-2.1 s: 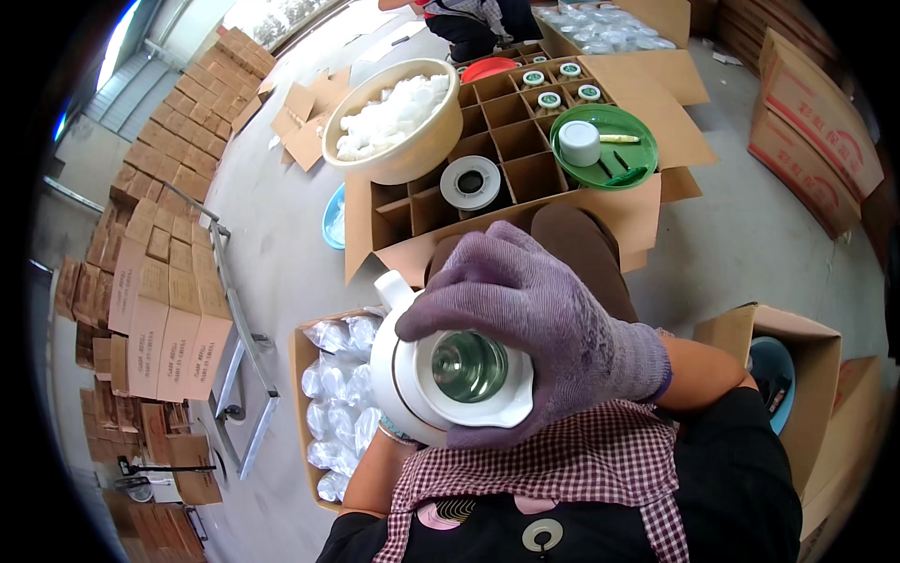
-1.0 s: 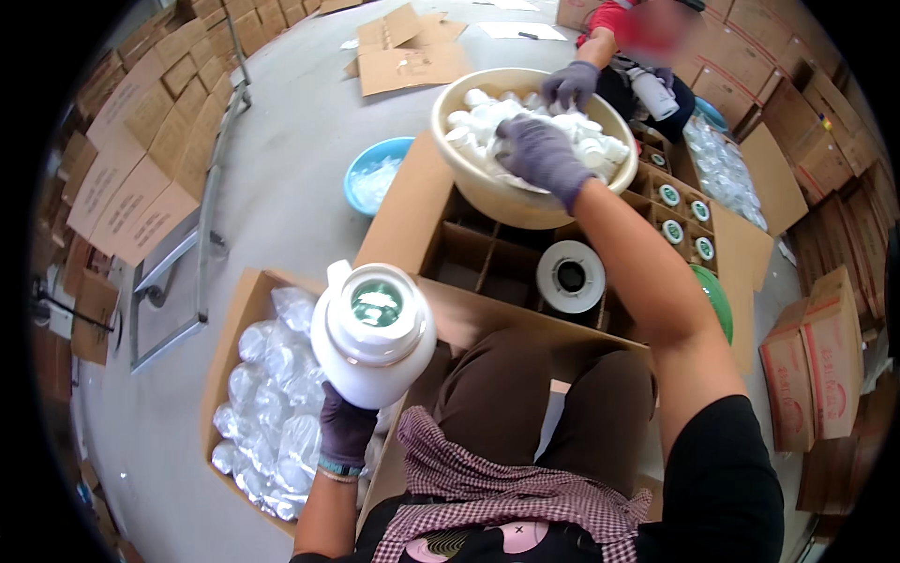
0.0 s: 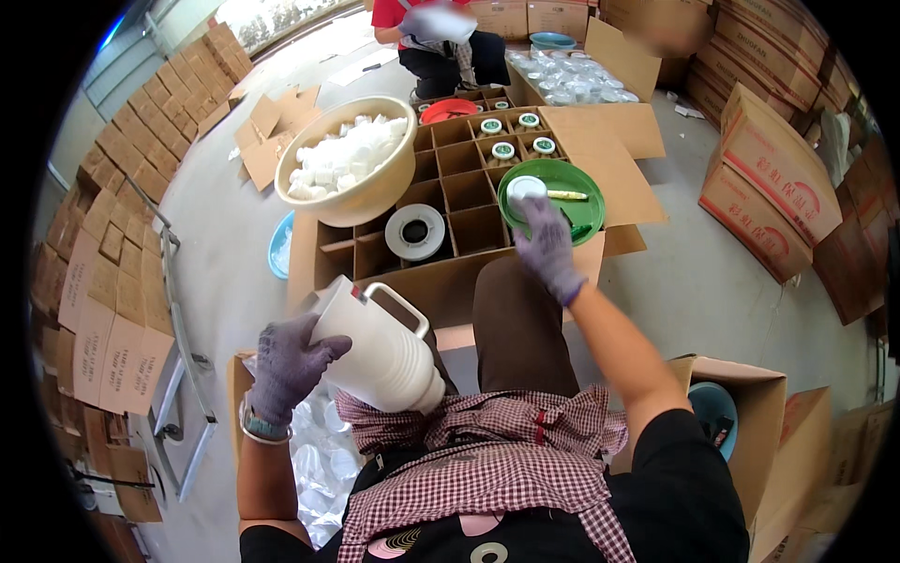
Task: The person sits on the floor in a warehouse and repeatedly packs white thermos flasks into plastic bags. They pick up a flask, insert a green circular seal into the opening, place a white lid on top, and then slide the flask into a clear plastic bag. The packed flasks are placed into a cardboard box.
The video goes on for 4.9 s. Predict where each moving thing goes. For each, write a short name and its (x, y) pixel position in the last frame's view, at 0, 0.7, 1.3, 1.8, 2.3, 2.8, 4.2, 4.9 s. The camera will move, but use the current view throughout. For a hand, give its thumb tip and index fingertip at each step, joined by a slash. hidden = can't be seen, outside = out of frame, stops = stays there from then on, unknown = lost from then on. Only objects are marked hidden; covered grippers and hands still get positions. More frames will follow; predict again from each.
white thermos flask with handle: (373, 349) (356, 291) (377, 344) (432, 322) (431, 324) (431, 324) (422, 353) (426, 319)
pale grey cup lid: (526, 196) (458, 276) (441, 384) (441, 380) (444, 387) (444, 387) (458, 431) (439, 386)
round grey flask base with black centre: (415, 231) (415, 231) (415, 231) (411, 230) (344, 201) (360, 213) (378, 244) (389, 240)
left hand: (340, 337)/(327, 329) (281, 311)/(295, 302) (369, 343)/(355, 329) (432, 328)/(434, 306) (327, 228)/(357, 210) (378, 255)/(361, 219) (369, 276)/(375, 273) (392, 265)/(389, 234)
right hand: (516, 228)/(512, 198) (456, 322)/(461, 240) (456, 310)/(469, 298) (426, 248)/(411, 226) (384, 203)/(363, 156) (366, 209)/(381, 194) (434, 273)/(413, 252) (412, 229)/(402, 240)

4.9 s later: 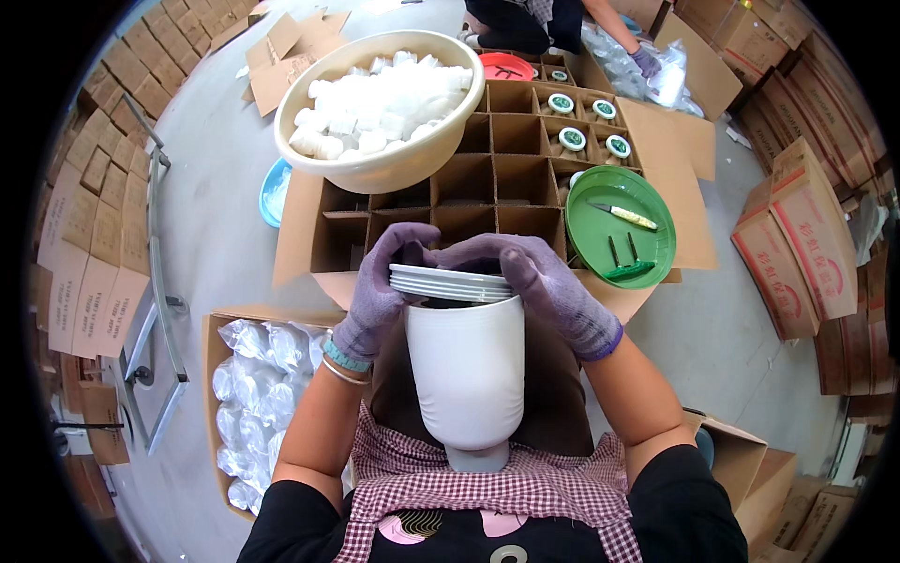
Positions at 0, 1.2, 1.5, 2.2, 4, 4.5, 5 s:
white thermos flask with handle: (467, 366) (466, 363) (462, 366) (457, 375) (485, 470) (479, 477) (487, 425)
pale grey cup lid: (477, 456) hidden hidden hidden (408, 497) (410, 486) (436, 482)
round grey flask base with black centre: (450, 283) (448, 269) (444, 269) (442, 292) (505, 508) (504, 520) (501, 421)
left hand: (432, 290)/(426, 231) (399, 292)/(433, 299) (387, 306)/(425, 306) (426, 298)/(443, 281) (478, 495)/(486, 407) (452, 492)/(477, 405) (442, 466)/(430, 386)
right hand: (481, 261)/(455, 262) (508, 297)/(478, 290) (514, 309)/(478, 289) (504, 292)/(471, 290) (520, 503)/(491, 414) (544, 526)/(483, 443) (579, 326)/(556, 265)

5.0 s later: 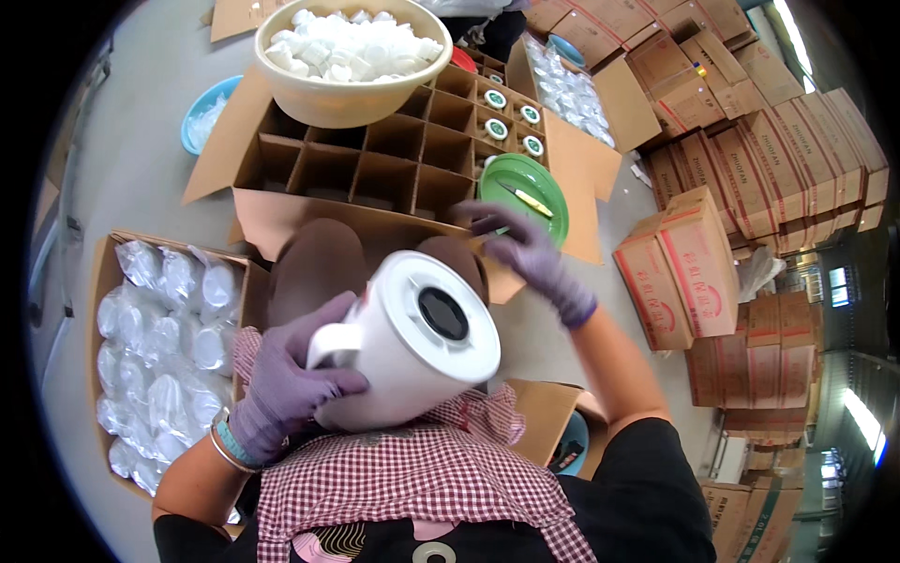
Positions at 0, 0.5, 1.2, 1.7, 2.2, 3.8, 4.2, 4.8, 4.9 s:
white thermos flask with handle: (401, 349) (338, 321) (386, 423) (385, 428) (378, 353) (410, 337) (396, 332) (412, 348) (412, 348)
pale grey cup lid: (341, 413) (361, 415) hidden hidden hidden (429, 241) (416, 235) (436, 244) (436, 244)
round grey flask base with black centre: (440, 315) (335, 244) (425, 436) (448, 443) (429, 295) hidden hidden hidden hidden
green-handled two-pronged tool: (530, 229) (532, 219) (468, 375) (491, 473) (508, 317) hidden hidden (522, 232) (522, 232)
clear plastic bag: hidden hidden hidden hidden hidden (122, 312) (69, 247) outside (625, 10)
left hand: (363, 378)/(351, 301) (287, 319)/(294, 307) (347, 414)/(405, 355) (369, 456)/(379, 372) (338, 342)/(325, 287) (124, 326)/(107, 330) unknown
right hand: (496, 265)/(480, 217) (531, 224)/(531, 214) (516, 441)/(495, 456) (502, 462)/(506, 453) (473, 350)/(483, 306) (425, 226)/(430, 210) (419, 237)/(419, 196) (479, 126)/(563, 85) (534, 95)/(596, 65)

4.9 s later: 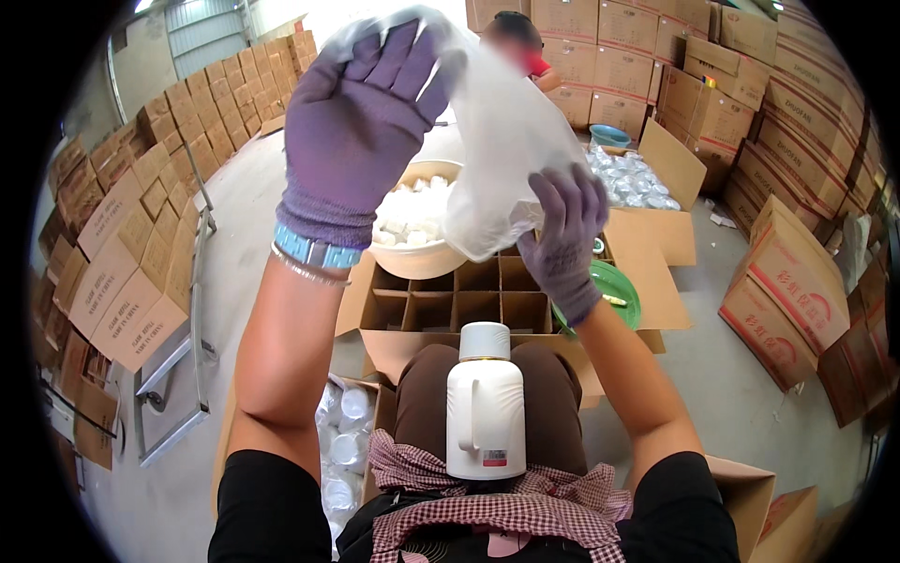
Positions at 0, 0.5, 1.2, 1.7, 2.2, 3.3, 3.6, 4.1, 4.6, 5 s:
white thermos flask with handle: (485, 415) (485, 415) (485, 415) (485, 426) (460, 412) (283, 429) (264, 429) (257, 421) (269, 398) (237, 392)
pale grey cup lid: (485, 342) (485, 342) (485, 342) (469, 354) (428, 346) hidden hidden hidden hidden hidden
clear plastic bag: (503, 148) (456, 238) (493, 347) (482, 405) (452, 397) hidden hidden hidden hidden hidden
white thermos flask with handle: (262, 424) (262, 424) (262, 424) (262, 424) (262, 424) (262, 424) (262, 424) (254, 418) (241, 385) (234, 387)
pale grey cup lid: (250, 416) (250, 416) (250, 416) (250, 416) (250, 416) (250, 416) (250, 416) (238, 413) (222, 373) (468, 372)
left hand: (323, 54)/(368, 29) (402, 243)/(401, 233) (451, 422)/(438, 419) (435, 499)/(446, 489) (431, 410)/(436, 389) (282, 401)/(274, 400) (285, 410)/(280, 410) (253, 415)/(227, 414) (275, 414)/(241, 347) (265, 376)/(236, 365)
right hand: (521, 219)/(539, 179) (494, 259)/(492, 247) (540, 450)/(532, 438) (547, 495)/(536, 487) (501, 499)/(494, 493) (452, 156)/(460, 128) (409, 265)/(409, 219) (510, 325)/(510, 289) (383, 421)/(384, 343) (481, 411)/(500, 337)

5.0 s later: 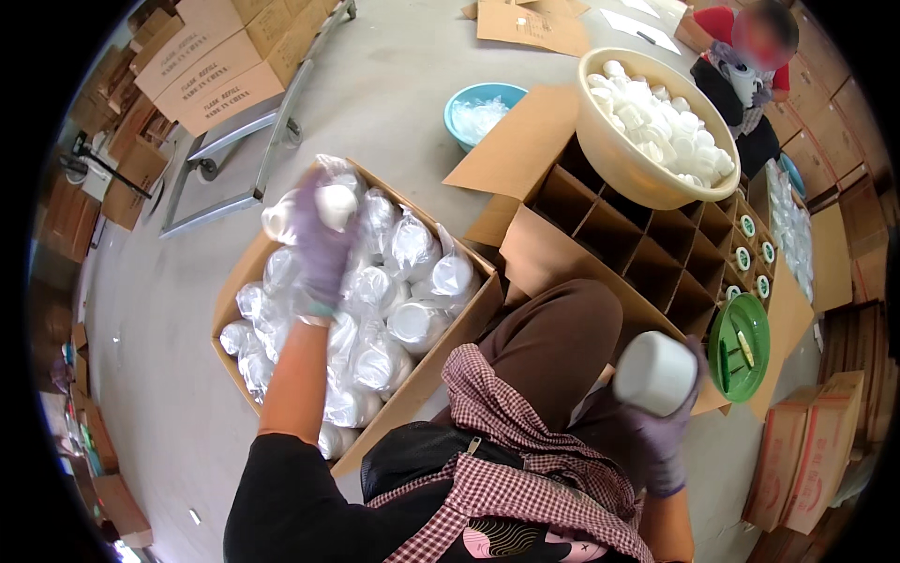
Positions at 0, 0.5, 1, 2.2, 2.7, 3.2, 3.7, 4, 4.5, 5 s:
white thermos flask with handle: (309, 214) (288, 229) (309, 221) (591, 472) (593, 461) (604, 438) (590, 368) (614, 342) (753, 386) (754, 411)
white thermos flask with handle: (309, 214) (291, 227) (312, 220) (649, 538) (644, 522) (666, 527) (649, 414) (660, 362) (757, 386) (756, 411)
pale grey cup lid: (654, 373) (758, 330) (747, 336) stops
round grey flask base with black centre: hidden hidden hidden hidden hidden hidden (448, 245) (517, 258) (656, 263) (664, 268)
silvered glass flask liner: (741, 259) (741, 259) (741, 259) (741, 259) (741, 259) (741, 259) (741, 259) (741, 259) (741, 259) (722, 248)
left hand: (360, 202)/(324, 173) (277, 248)/(252, 229) (299, 223)/(289, 226) (514, 394)/(541, 336) (464, 384)/(495, 353) (513, 359)/(535, 295) (405, 295)/(461, 258) (488, 284)/(529, 276) (630, 291)/(642, 271) (721, 266)/(724, 239)
right hand: (619, 405)/(687, 341) (736, 341)/(775, 325) (738, 348)/(774, 337) (608, 558)/(718, 494) (635, 562)/(744, 494) outside (618, 461)/(684, 413) (667, 407)/(689, 357) (752, 469)/(771, 456) (759, 477)/(763, 467)

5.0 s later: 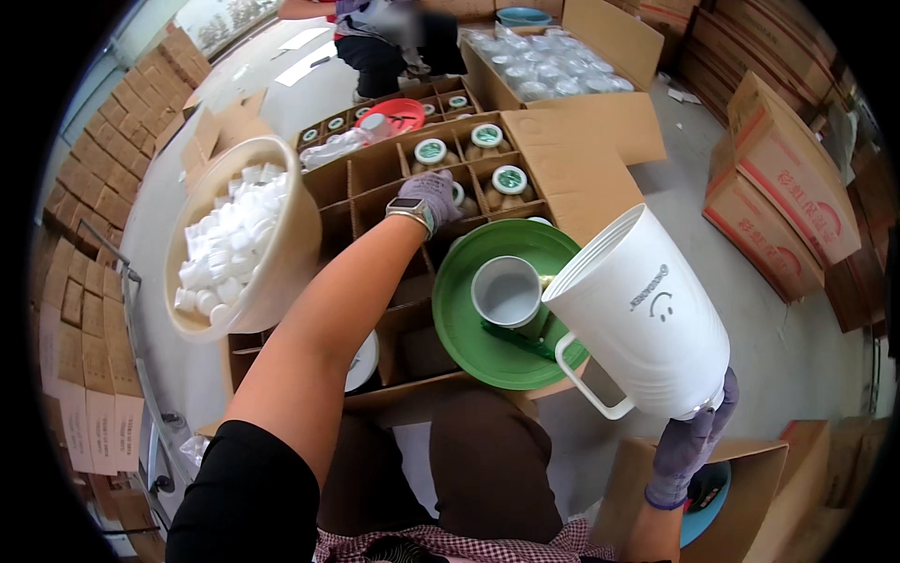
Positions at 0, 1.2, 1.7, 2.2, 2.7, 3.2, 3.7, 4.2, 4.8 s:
white thermos flask with handle: (647, 317) (423, 520) outside outside outside outside (269, 483) (246, 462) (243, 548)
white thermos flask with handle: (647, 317) (423, 520) outside outside outside outside (269, 483) (246, 462) (243, 548)
silvered glass flask liner: (450, 196) (371, 535) outside outside outside outside (272, 478) (249, 436) hidden
white plastic stopper: hidden hidden hidden hidden hidden hidden hidden (165, 411) outside
left hand: (462, 214)/(444, 185) outside/(321, 534) (297, 538)/(272, 494) outside/(277, 520) outside/(298, 516) outside/(301, 513) (260, 512)/(255, 490) (238, 502)/(237, 482) (214, 531)/(223, 501)
right hand: (713, 412)/(723, 367) (465, 479)/(456, 451) outside unknown

